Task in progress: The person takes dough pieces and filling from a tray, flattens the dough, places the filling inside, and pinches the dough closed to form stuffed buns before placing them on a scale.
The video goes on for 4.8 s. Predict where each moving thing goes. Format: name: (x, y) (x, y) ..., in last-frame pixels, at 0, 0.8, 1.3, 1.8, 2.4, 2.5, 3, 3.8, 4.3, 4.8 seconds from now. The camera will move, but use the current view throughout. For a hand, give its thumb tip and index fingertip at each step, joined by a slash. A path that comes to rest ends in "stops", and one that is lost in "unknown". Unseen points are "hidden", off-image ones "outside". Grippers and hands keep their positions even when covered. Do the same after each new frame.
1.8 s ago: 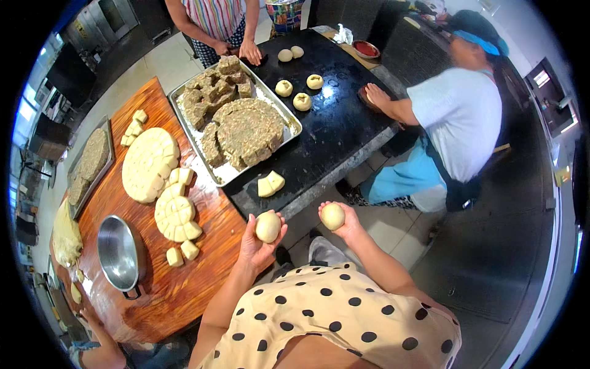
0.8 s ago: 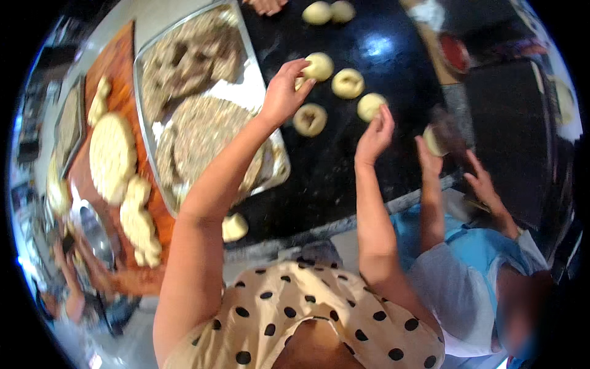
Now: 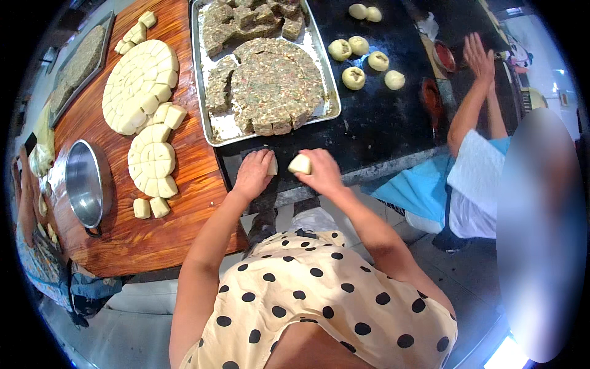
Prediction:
pale dough piece: (300, 164) (337, 156) (339, 152) (340, 150) (339, 148) (340, 149) (347, 135) (334, 159) (332, 156) (332, 165)
left hand: (268, 177)/(272, 152) (294, 175)/(296, 158) (280, 180)/(280, 163) (273, 192)/(272, 176) (274, 197)/(275, 187) (277, 199)/(278, 190) (280, 197)/(280, 189) (295, 169)/(295, 164) (288, 193)/(291, 189) (284, 180)/(286, 174)
right hand: (301, 173)/(305, 153) (336, 128)/(355, 114) (336, 119)/(356, 104) (337, 135)/(356, 120) (343, 145)/(352, 144) (344, 147)/(353, 144) (346, 144)/(343, 132) (345, 128)/(361, 120) (336, 130)/(349, 120) (332, 171)/(338, 166)

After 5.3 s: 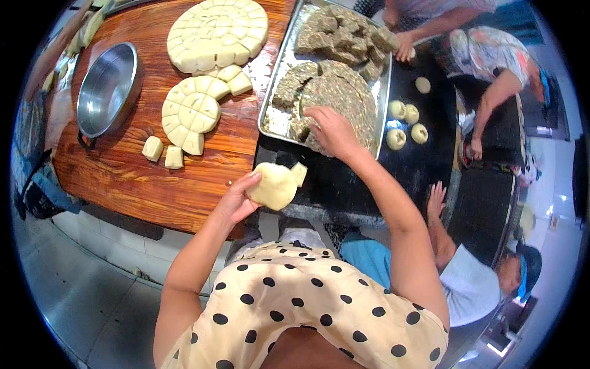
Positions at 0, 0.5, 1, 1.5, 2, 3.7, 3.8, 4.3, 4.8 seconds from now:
pale dough piece: (272, 186) (272, 193) (269, 186) (272, 140) (327, 140) (333, 147) (337, 151) (367, 143) (365, 147)
chunk of brown nut filling: (301, 128) (289, 115) (279, 105) (289, 116) (326, 142) (332, 144) (338, 147) (369, 140) (366, 145)
left hand: (257, 173)/(271, 169) (259, 188)/(269, 178) (262, 183)/(269, 173) (248, 122)/(271, 119) (325, 130)/(323, 118) (323, 118)/(335, 130) (330, 119)/(338, 136) (358, 123)/(363, 128) (366, 135)/(356, 145)
right hand: (314, 128)/(309, 113) (282, 104)/(278, 100) (283, 104)/(278, 102) (281, 131)/(288, 101) (367, 130)/(345, 116) (356, 134)/(346, 122) (361, 133)/(350, 124) (381, 134)/(376, 124) (376, 140)/(362, 131)

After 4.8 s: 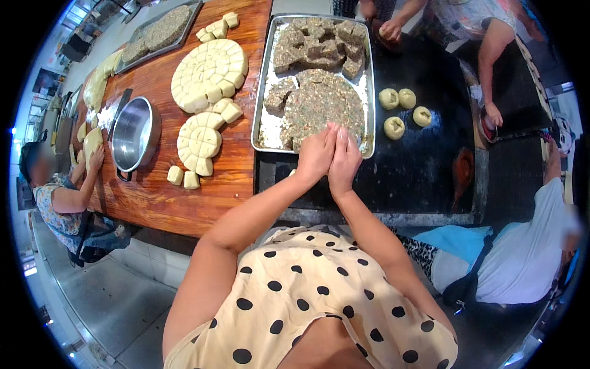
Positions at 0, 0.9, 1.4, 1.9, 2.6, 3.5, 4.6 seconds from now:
pale dough piece: (330, 139) (326, 148) (335, 155) (337, 159) (347, 165) (344, 183) (327, 175)
chunk of brown nut filling: (332, 137) (327, 148) (338, 155) (340, 161) hidden hidden hidden
left hand: (334, 127)/(333, 140) (319, 121)/(334, 131) (341, 158)/(340, 140) (336, 146)/(343, 137) (352, 141)/(356, 135) (332, 148)/(354, 154) (332, 148)/(349, 155)
right hand: (341, 130)/(330, 124) (310, 162)/(336, 120) (318, 166)/(348, 128) (323, 171)/(344, 131) (353, 143)/(369, 114) (330, 168)/(339, 163) (334, 173)/(340, 150)

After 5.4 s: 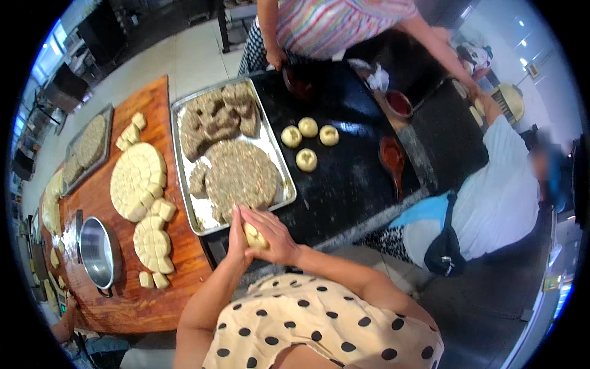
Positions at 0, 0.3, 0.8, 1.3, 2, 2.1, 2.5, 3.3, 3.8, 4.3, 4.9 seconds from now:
pale dough piece: (254, 236) (269, 226) (295, 206) (349, 156) stops
pale dough piece: (238, 245) (238, 245) (238, 245) (241, 248) (297, 239) (290, 240) (289, 243) (302, 234) (290, 234) (297, 235) (227, 246)
left hand: (243, 210)/(266, 210) (245, 207)/(269, 204) (268, 202)/(285, 205) (245, 264)/(235, 238) (292, 244)/(297, 228) (288, 246)/(288, 231) (276, 252)/(277, 247) (251, 275)/(252, 271) (254, 279)/(256, 276) (258, 259)/(258, 256) (213, 240)/(226, 233)
right hand: (248, 244)/(246, 217) (258, 225)/(259, 216) (304, 191)/(297, 191) (341, 179)/(345, 169) (304, 221)/(309, 214) (294, 219)/(303, 211) (283, 222)/(299, 207) (284, 212)/(301, 200) (284, 223)/(298, 207) (298, 230)/(303, 221) (220, 209)/(210, 200)

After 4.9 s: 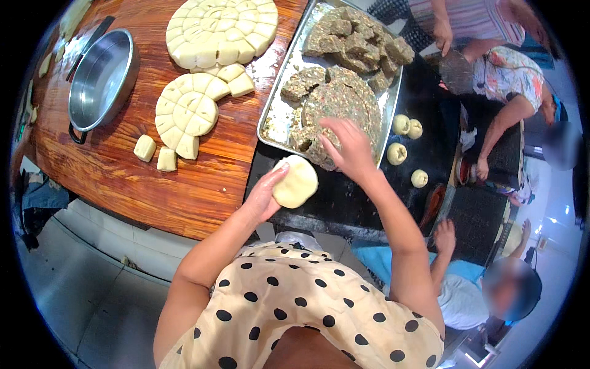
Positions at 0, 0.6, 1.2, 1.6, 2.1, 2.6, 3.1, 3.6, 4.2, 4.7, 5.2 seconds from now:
pale dough piece: (294, 182) (263, 185) (274, 150) (331, 164) (337, 188) (363, 189) (351, 186) (316, 199) (295, 177) (325, 156) (338, 161)
chunk of brown nut filling: (295, 89) (290, 91) (290, 138) (329, 164) (336, 187) (363, 191) (348, 191) (317, 196) (321, 175) (324, 154) (336, 161)
left hand: (286, 166)/(300, 165) (256, 175)/(263, 171) (256, 129)/(280, 125) (325, 150)/(330, 142) (332, 172)/(338, 169) (360, 176)/(361, 171) (356, 179)/(351, 166) (331, 173)/(334, 167) (293, 153)/(304, 154) (320, 130)/(331, 131) (332, 129)/(337, 131)
right hand: (323, 142)/(322, 125) (293, 97)/(291, 95) (283, 152)/(291, 118) (364, 166)/(357, 146) (392, 161)/(411, 157) (375, 188)/(367, 173) (363, 181)/(362, 168) (338, 175)/(328, 165) (311, 159)/(303, 149) (357, 148)/(346, 130) (357, 149)/(352, 137)

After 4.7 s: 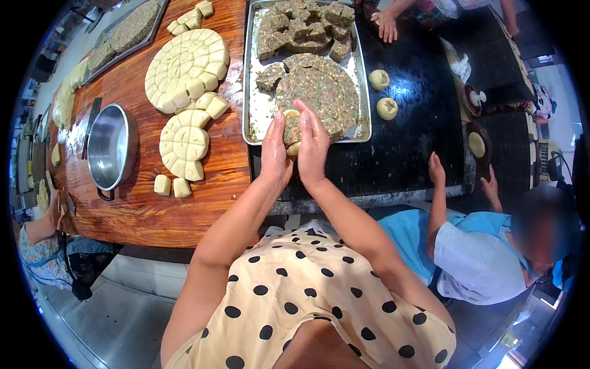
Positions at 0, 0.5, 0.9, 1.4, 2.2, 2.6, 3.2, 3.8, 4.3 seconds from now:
pale dough piece: (292, 133) (308, 132) (307, 122) (321, 148) (337, 160) (347, 156) (342, 165) (331, 167) (331, 177)
chunk of brown nut filling: (292, 132) (307, 133) (306, 119) (324, 152) (338, 166) (350, 154) hidden hidden hidden
left hand: (276, 113)/(293, 110) (289, 107)/(301, 108) (294, 105)/(306, 107) (325, 132)/(327, 127) (341, 146)/(339, 121) (353, 156)/(349, 130) (338, 146)/(344, 134) (310, 130)/(339, 122) (316, 128)/(346, 125)
right hand: (313, 113)/(302, 103) (318, 115)/(312, 107) (294, 130)/(311, 97) (302, 169)/(324, 105) (311, 165)/(339, 134) (323, 169)/(350, 128) (344, 159)/(353, 121) (319, 165)/(329, 152) (309, 178)/(315, 161)

